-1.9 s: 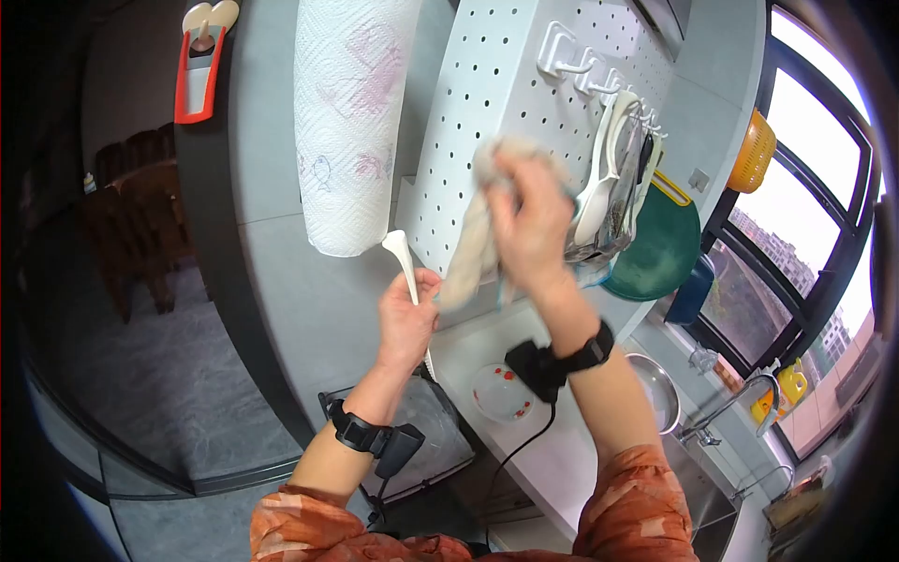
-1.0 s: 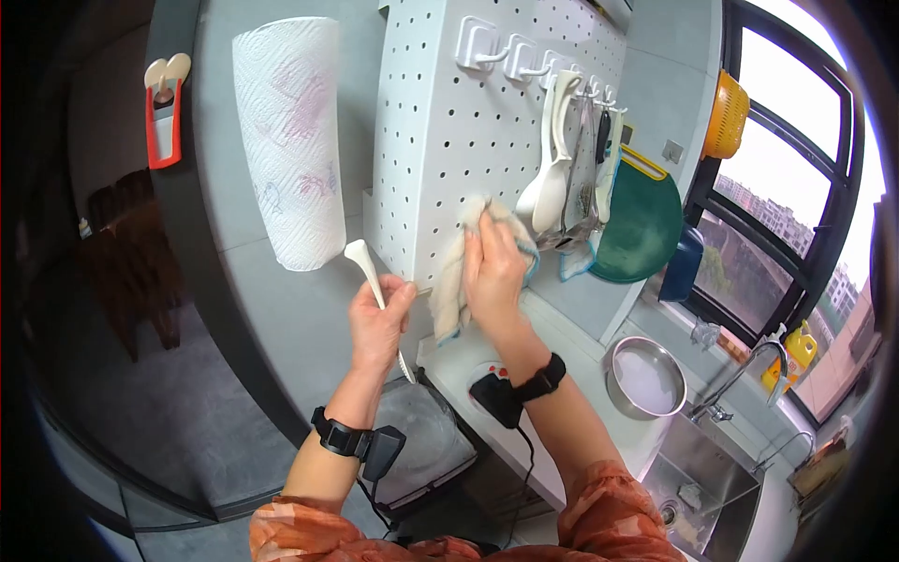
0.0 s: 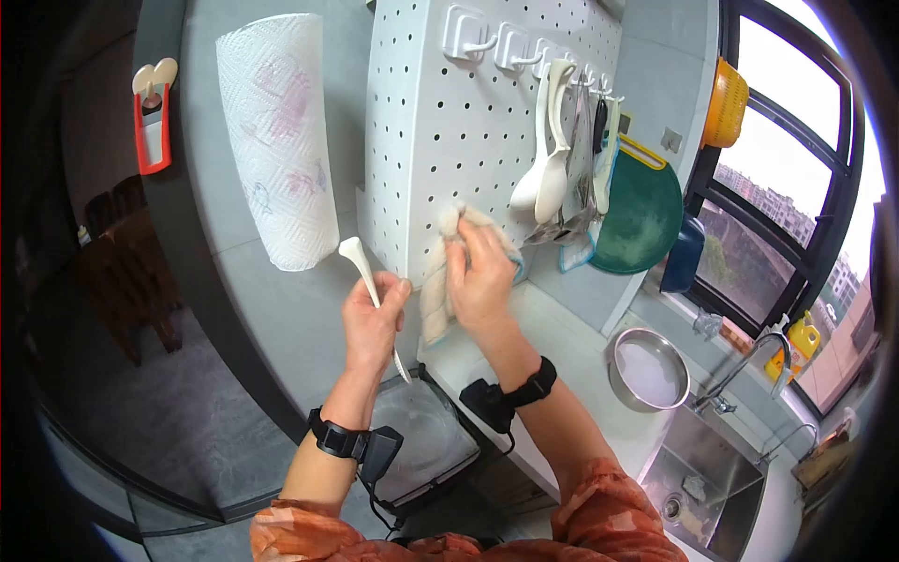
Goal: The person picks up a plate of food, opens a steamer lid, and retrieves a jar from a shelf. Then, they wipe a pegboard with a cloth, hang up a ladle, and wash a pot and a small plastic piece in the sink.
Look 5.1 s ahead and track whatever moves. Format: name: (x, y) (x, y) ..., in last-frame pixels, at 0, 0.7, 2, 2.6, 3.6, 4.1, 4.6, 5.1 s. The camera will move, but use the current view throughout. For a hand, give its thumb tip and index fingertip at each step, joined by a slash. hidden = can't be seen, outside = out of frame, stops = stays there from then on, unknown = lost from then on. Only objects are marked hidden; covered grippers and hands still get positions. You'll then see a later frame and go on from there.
beige cloth with blue trim: (444, 270) (420, 210) (408, 285) (408, 287) (422, 296) (423, 300) (421, 305) (440, 290)
right hand: (461, 235)/(463, 211) (431, 142)/(426, 119) (412, 273)/(398, 252) (415, 255)/(400, 237) (431, 282)/(416, 265) (433, 279)/(429, 261) (424, 291)/(417, 276) (436, 275)/(433, 257)

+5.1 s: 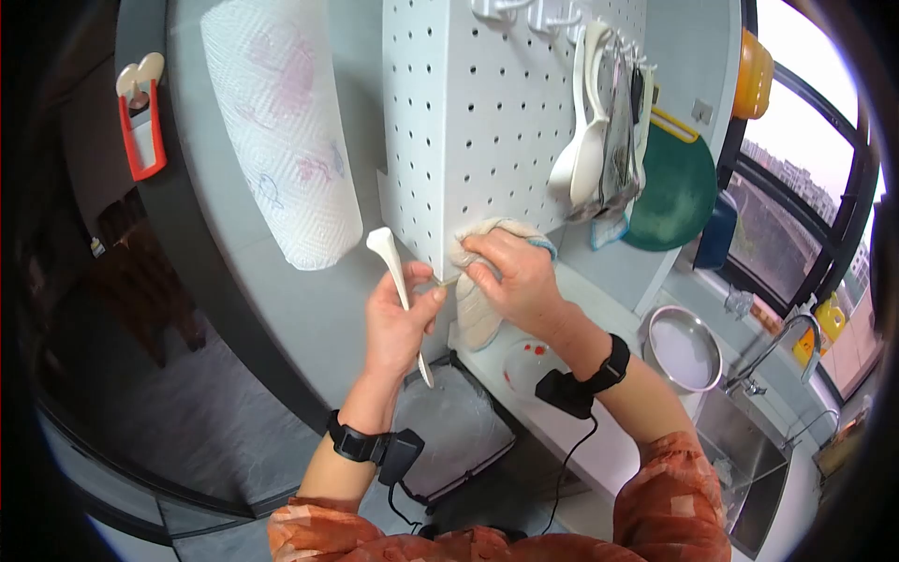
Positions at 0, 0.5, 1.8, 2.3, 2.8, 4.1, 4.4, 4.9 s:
beige cloth with blue trim: (479, 281) (410, 174) (385, 213) (404, 199) (412, 254) (461, 335) (551, 359) (477, 226)
white rice paddle: (405, 299) (416, 301) (434, 294) (431, 295) (428, 294) (423, 298) (411, 306) (407, 309)
right hand: (474, 264)/(470, 244) (439, 83)/(444, 55) (395, 150)/(392, 127) (417, 122)/(413, 114) (415, 226)/(406, 207) (501, 283)/(489, 261) (564, 293)/(543, 291) (478, 197)/(482, 176)

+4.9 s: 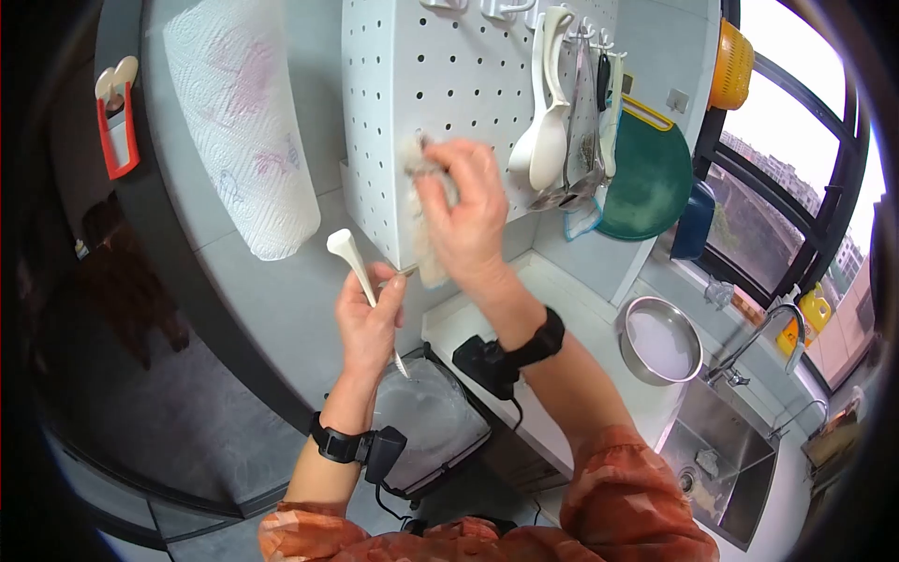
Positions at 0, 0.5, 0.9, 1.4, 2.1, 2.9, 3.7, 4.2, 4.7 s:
beige cloth with blue trim: (426, 211) (516, 378) (556, 405) stops
white rice paddle: (372, 299) (351, 322) (482, 408) (506, 440) (500, 407) (413, 426) (411, 418) stops
bunch of white plastic serving spoons: (545, 112) (545, 112) hidden hidden hidden hidden (545, 109) (593, 140) (609, 121)
left hand: (401, 276)/(392, 273) (400, 301)/(394, 299) (513, 395)/(507, 385) (533, 448)/(538, 426) (364, 431)/(349, 412) (367, 438)/(358, 422) (369, 441)/(360, 425) (370, 439)/(360, 423) (367, 438)/(356, 416)
right hand: (430, 183)/(434, 162) (521, 350)/(518, 345) (583, 382)/(594, 366) (564, 427)/(555, 423) (549, 412)/(544, 409) (452, 436)/(452, 426) (537, 95)/(555, 82) (571, 95)/(573, 104) (618, 78)/(613, 78)

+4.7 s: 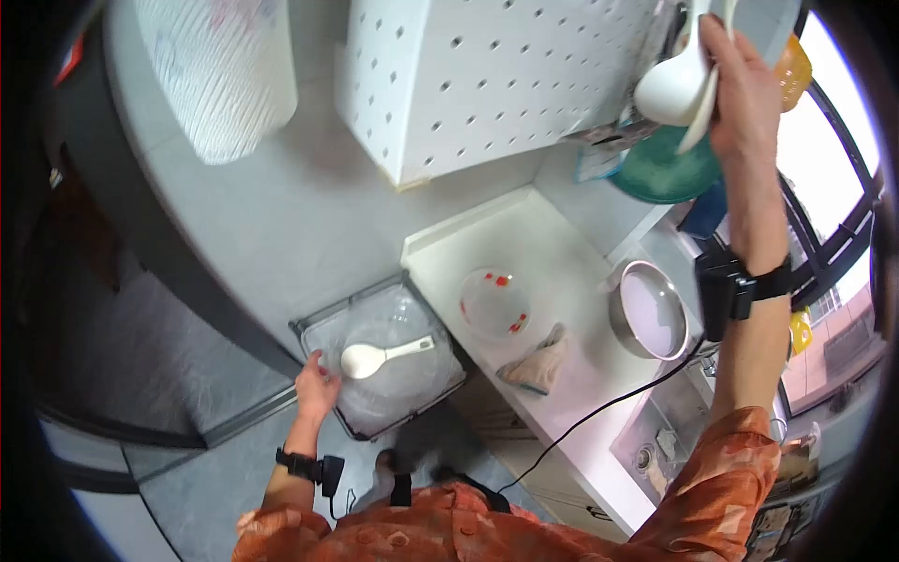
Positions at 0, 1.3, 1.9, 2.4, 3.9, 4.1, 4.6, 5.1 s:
white rice paddle: (382, 355) (333, 341) (350, 359) (404, 367) stops
bunch of white plastic serving spoons: (688, 70) (389, 357) (391, 380) stops
pair of steel ladles: (672, 9) (672, 9) (672, 9) (664, 68) (703, 209) (544, 292) (414, 351) (414, 338)
left hand: (332, 378)/(321, 352) (335, 332)/(331, 333) (346, 358)/(344, 348) (343, 357)/(334, 339) (382, 373)/(374, 357) (377, 379)/(369, 364) (380, 386)/(374, 373) (383, 378)/(376, 364)
right hand: (715, 30)/(702, 29) (385, 347)/(386, 354) (465, 302)/(463, 285) (644, 56)/(634, 52) (678, 154)/(654, 158) (536, 256)/(516, 264) (406, 333)/(409, 341) (659, 125)/(664, 111)

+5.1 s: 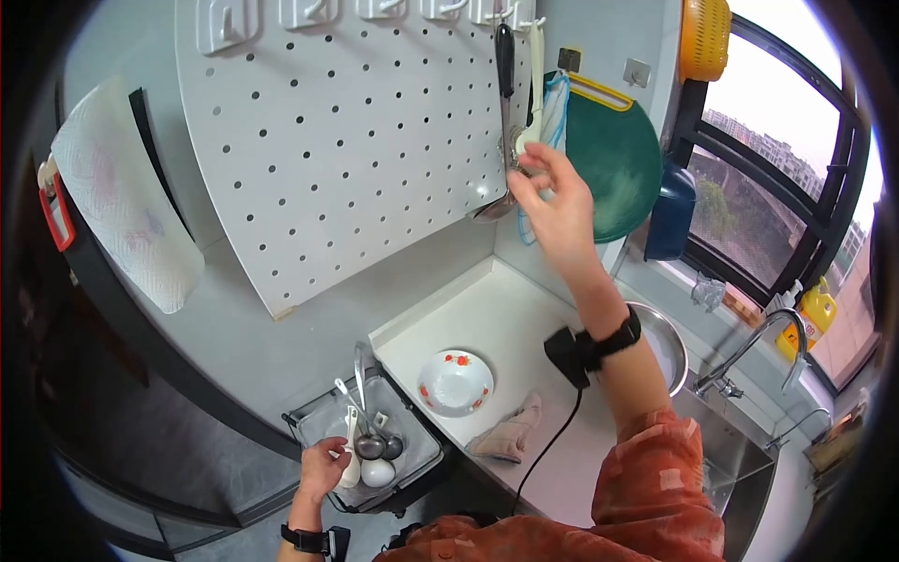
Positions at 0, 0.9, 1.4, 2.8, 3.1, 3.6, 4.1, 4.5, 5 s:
black-handled steel ladle: (506, 112) (551, 122) (470, 297) (365, 419) stops
white plastic pegboard hook: (489, 10) (489, 10) hidden (489, 4) (487, 3) (487, 3) (489, 1) outside outside
left hand: (346, 456)/(342, 444) (349, 450)/(345, 433) (371, 452)/(366, 435) (355, 471)/(350, 457) stops
right hand: (511, 179)/(520, 158) (554, 135)/(545, 144) (465, 347)/(468, 351) (493, 12)/(495, 15) (494, 9)/(493, 13) (499, 6)/(493, 14) (502, 3)/(495, 9) outside outside

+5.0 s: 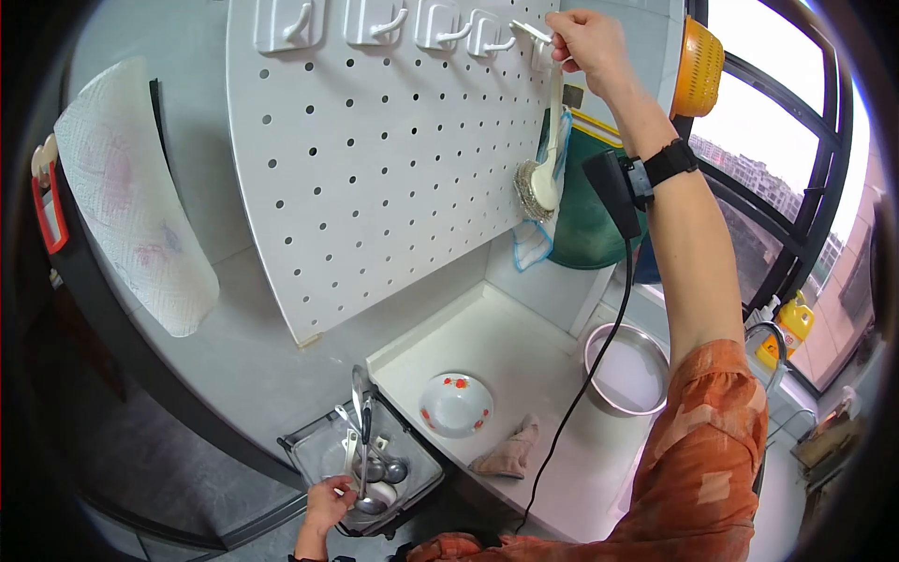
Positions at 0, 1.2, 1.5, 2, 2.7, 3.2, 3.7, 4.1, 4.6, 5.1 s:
white plastic pegboard hook: (531, 32) (500, 486) (586, 494) (657, 508) (678, 509) (698, 518) (737, 506) (725, 494) (698, 477) (695, 462)
dark blue plastic basin: (648, 263) (648, 263) (648, 263) (648, 263) (664, 244) (676, 243) (685, 399) (699, 470) (707, 457) (707, 457)
left hand: (355, 495)/(349, 484) (489, 482)/(499, 476) (577, 494)/(588, 488) (640, 452)/(645, 441) (652, 276)/(640, 266) (669, 249)/(664, 243) (684, 382)/(675, 373) (665, 490)/(669, 482) (698, 479)/(694, 477) (695, 465)/(691, 461)
right hand: (550, 18)/(548, 31) (517, 489)/(523, 472) (603, 489)/(597, 484) (670, 504)/(662, 507) (692, 507)/(686, 509) (710, 516)/(705, 518) (747, 501)/(742, 505) (733, 492)/(728, 496) (706, 472)/(700, 478) (724, 402)/(722, 399)

